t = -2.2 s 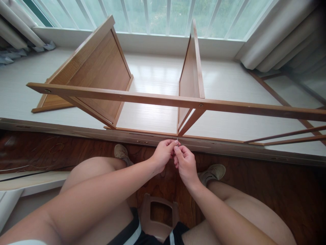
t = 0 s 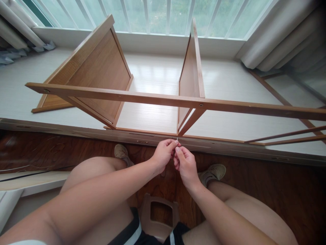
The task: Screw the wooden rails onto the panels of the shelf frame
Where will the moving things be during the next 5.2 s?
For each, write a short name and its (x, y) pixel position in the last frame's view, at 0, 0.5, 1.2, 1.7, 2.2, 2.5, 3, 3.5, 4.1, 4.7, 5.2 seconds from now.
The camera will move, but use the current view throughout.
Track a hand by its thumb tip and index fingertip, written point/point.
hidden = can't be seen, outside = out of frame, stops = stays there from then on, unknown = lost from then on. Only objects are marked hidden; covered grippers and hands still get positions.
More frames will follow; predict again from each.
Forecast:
right hand: (178, 148)/(177, 157) (174, 149)/(176, 154) (176, 149)/(176, 146) (177, 149)/(175, 149) (177, 149)/(175, 151) (176, 150)/(174, 152) (176, 151)/(174, 151) (176, 150)/(175, 152) (177, 149)/(173, 151) (175, 149)/(174, 157) (178, 148)/(176, 151)

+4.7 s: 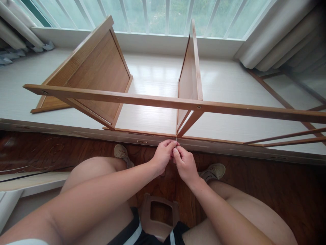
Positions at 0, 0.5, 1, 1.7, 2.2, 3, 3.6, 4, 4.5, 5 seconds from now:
right hand: (174, 149)/(173, 157) (177, 148)/(175, 152) (177, 147)/(175, 150) (178, 145)/(174, 153) (177, 146)/(176, 154) (175, 150)/(177, 154) (175, 150)/(176, 155) (175, 148)/(174, 157) (178, 147)/(176, 152) (178, 146)/(176, 151)

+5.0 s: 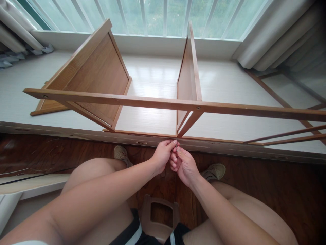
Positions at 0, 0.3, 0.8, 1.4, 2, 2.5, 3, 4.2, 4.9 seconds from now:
small metal hex key: (177, 144) (177, 144) (177, 145) (177, 144) (177, 144) (178, 144) (200, 142) (195, 127) (195, 126)
left hand: (179, 141)/(179, 147) (178, 141)/(180, 147) (178, 142)/(179, 146) (178, 141)/(179, 146) (179, 145)/(180, 148) (179, 144)/(179, 149) (173, 140)/(173, 135) (178, 135)/(178, 120) (179, 134)/(178, 119)
right hand: (177, 147)/(175, 152) (178, 146)/(175, 153) (177, 147)/(176, 153) (176, 147)/(176, 153) (177, 148)/(176, 157) (177, 148)/(174, 157) (194, 146)/(187, 154) (190, 132)/(186, 126) (190, 130)/(185, 123)

